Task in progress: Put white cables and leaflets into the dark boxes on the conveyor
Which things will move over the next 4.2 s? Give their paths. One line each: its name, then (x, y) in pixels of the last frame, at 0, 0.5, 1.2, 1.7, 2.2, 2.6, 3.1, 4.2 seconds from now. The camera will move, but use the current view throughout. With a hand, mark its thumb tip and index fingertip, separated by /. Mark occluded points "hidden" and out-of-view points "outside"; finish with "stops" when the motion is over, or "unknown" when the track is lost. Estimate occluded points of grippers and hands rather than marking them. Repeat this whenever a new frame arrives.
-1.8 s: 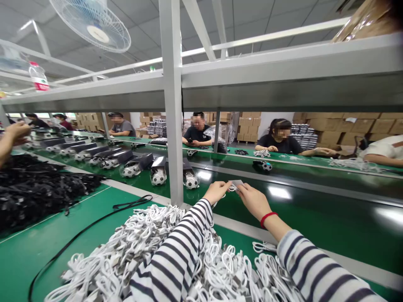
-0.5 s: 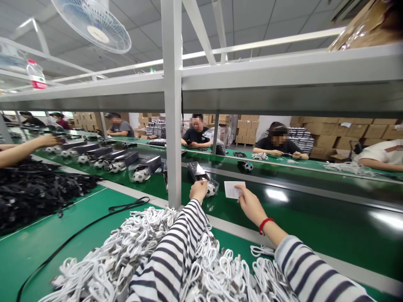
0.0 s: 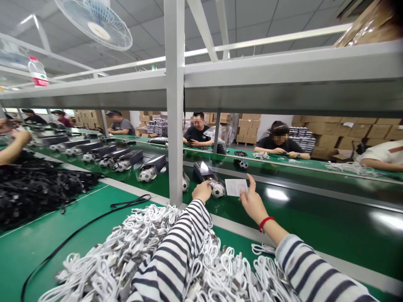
folded white leaflet: (236, 187) (232, 185) (231, 187) (236, 188) (243, 189) (253, 190) stops
folded white leaflet: hidden hidden hidden hidden hidden hidden (338, 295) (352, 300)
left hand: (209, 187)/(211, 183) (216, 191)/(218, 188) (214, 178)/(216, 177) (218, 178)/(219, 178) (216, 183)/(217, 183) (217, 187)/(216, 188) (225, 187)/(228, 183) (258, 236)/(260, 229)
right hand: (243, 192)/(247, 178) (244, 188)/(238, 184) (241, 193)/(235, 191) (240, 193)/(238, 192) (242, 193)/(245, 188) (283, 240)/(275, 220) (350, 235)/(334, 210) (367, 300)/outside

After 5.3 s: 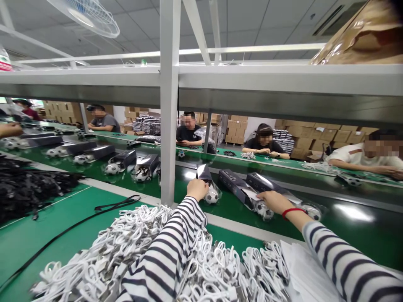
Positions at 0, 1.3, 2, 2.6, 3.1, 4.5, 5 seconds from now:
coiled white cable: (207, 185) (231, 197) (231, 197) hidden hidden hidden hidden
folded white leaflet: (252, 195) (277, 200) hidden hidden hidden hidden hidden
folded white leaflet: hidden (320, 266) (250, 196) (251, 196) (260, 194) hidden hidden
coiled white cable: hidden hidden (247, 258) (246, 211) (209, 179) (232, 191) hidden
folded white leaflet: hidden hidden hidden hidden (303, 260) (285, 196) (242, 192)
left hand: (207, 184)/(204, 190) (256, 263)/(252, 256) (250, 266)/(249, 259) (242, 204)/(233, 204) (210, 178)/(208, 179) (261, 268)/(256, 253) (263, 255)/(261, 253)
right hand: (267, 200)/(256, 197) (332, 254)/(346, 266) (266, 195)/(257, 194) (262, 200)/(254, 195) (272, 201)/(266, 200) (309, 202)/(304, 197) (250, 196)/(244, 194)

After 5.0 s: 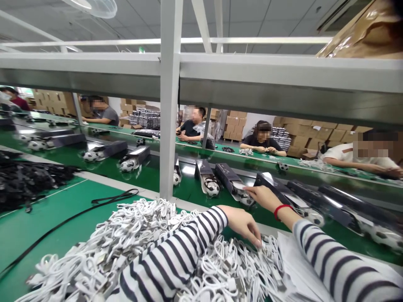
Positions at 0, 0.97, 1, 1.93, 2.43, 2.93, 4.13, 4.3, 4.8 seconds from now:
folded white leaflet: (240, 187) (258, 188) (258, 188) (258, 188) (258, 188) hidden hidden hidden hidden
coiled white cable: (261, 247) (228, 183) (229, 184) (255, 188) (255, 188) hidden hidden hidden hidden
folded white leaflet: hidden (313, 272) (315, 271) (328, 247) (328, 242) (260, 193) (288, 197) (288, 197) hidden
coiled white cable: hidden hidden hidden (266, 248) (265, 240) (259, 237) (234, 187) (237, 188) (244, 191)
folded white leaflet: hidden hidden hidden hidden hidden (306, 259) (310, 257) (316, 247) (256, 188)
left hand: (260, 247)/(258, 245) (227, 188)/(225, 189) (228, 189)/(227, 189) (271, 266)/(265, 244) (263, 235)/(257, 237) (255, 234)/(257, 237) (232, 186)/(233, 184) (237, 187)/(236, 187) (209, 167)/(213, 165)
right hand: (248, 191)/(242, 189) (315, 253)/(317, 254) (317, 252)/(319, 255) (347, 240)/(341, 241) (352, 240)/(345, 236) (267, 197)/(261, 196) (313, 254)/(309, 249) (318, 244)/(325, 249) (267, 190)/(261, 189)

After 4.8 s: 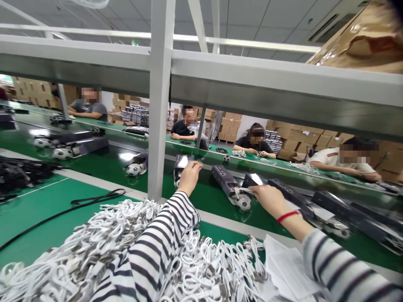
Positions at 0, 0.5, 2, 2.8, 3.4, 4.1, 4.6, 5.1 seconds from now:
folded white leaflet: hidden hidden (286, 218) (237, 180) (232, 184) (258, 180) (254, 193) (256, 195)
folded white leaflet: hidden hidden hidden (222, 181) (226, 188) (214, 187) (227, 207) (233, 212)
left hand: (201, 168)/(205, 166) (185, 177)/(188, 176) (254, 269)/(254, 251) (228, 177)/(222, 175) (226, 176)/(228, 177) (221, 179)/(223, 184) (230, 193)/(232, 191) (238, 200)/(239, 199)
right hand: (257, 193)/(251, 192) (247, 194)/(247, 196) (302, 219)/(301, 221) (243, 182)/(243, 181) (233, 188)/(227, 188) (267, 183)/(264, 180) (252, 187)/(254, 191) (254, 196)/(253, 194)

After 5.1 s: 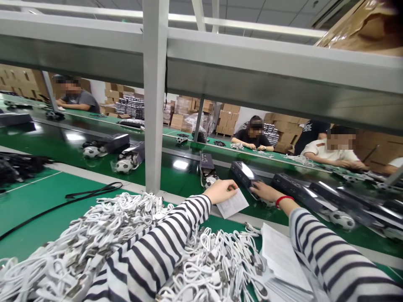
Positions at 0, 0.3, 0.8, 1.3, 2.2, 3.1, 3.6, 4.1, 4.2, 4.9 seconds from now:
folded white leaflet: (232, 203) (241, 204) (252, 173) (258, 175) (246, 180) (266, 189) (266, 189) (266, 189) hidden hidden
coiled white cable: hidden hidden (250, 229) (228, 176) (239, 184) hidden hidden hidden hidden hidden
coiled white cable: hidden hidden hidden hidden hidden (250, 234) (249, 224) (235, 186) (223, 173) (204, 177)
folded white leaflet: hidden hidden hidden hidden hidden (279, 253) (290, 243) (283, 225) (262, 191) (229, 174)
left hand: (237, 192)/(237, 190) (241, 187)/(241, 186) (249, 234)/(252, 229) (228, 180)/(229, 178) (232, 180)/(238, 182) (246, 240)/(243, 237) (245, 233)/(244, 232) (233, 188)/(232, 189) (223, 179)/(222, 175) (204, 172)/(199, 179)
right hand: (252, 187)/(251, 185) (245, 191)/(243, 193) (258, 172)/(256, 169) (265, 179)/(262, 174) (250, 185)/(243, 183) unknown

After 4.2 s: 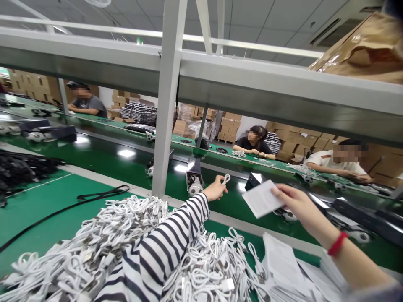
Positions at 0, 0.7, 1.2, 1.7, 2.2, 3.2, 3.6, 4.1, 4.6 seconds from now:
coiled white cable: (225, 180) (207, 183) hidden hidden hidden hidden hidden hidden hidden
folded white leaflet: (263, 198) (232, 181) (217, 184) (222, 185) (251, 195) stops
coiled white cable: hidden hidden hidden (235, 238) (240, 227) (198, 180) (213, 183) stops
folded white leaflet: hidden hidden hidden hidden (280, 255) (278, 254) (281, 254) (281, 235) (285, 241)
left hand: (226, 185)/(225, 181) (207, 178)/(202, 184) (208, 173)/(208, 176) (237, 233)/(236, 231) (240, 228)/(234, 226) (199, 178)/(196, 181) (216, 184)/(218, 184) (250, 261)/(256, 253) (248, 259)/(245, 250)
right hand: (270, 189)/(265, 189) (242, 179)/(238, 177) (224, 191)/(216, 188) (225, 187)/(223, 181) (281, 262)/(265, 236) (286, 279)/(267, 227) (279, 244)/(271, 221) (276, 222)/(275, 222) (272, 220)/(278, 220)

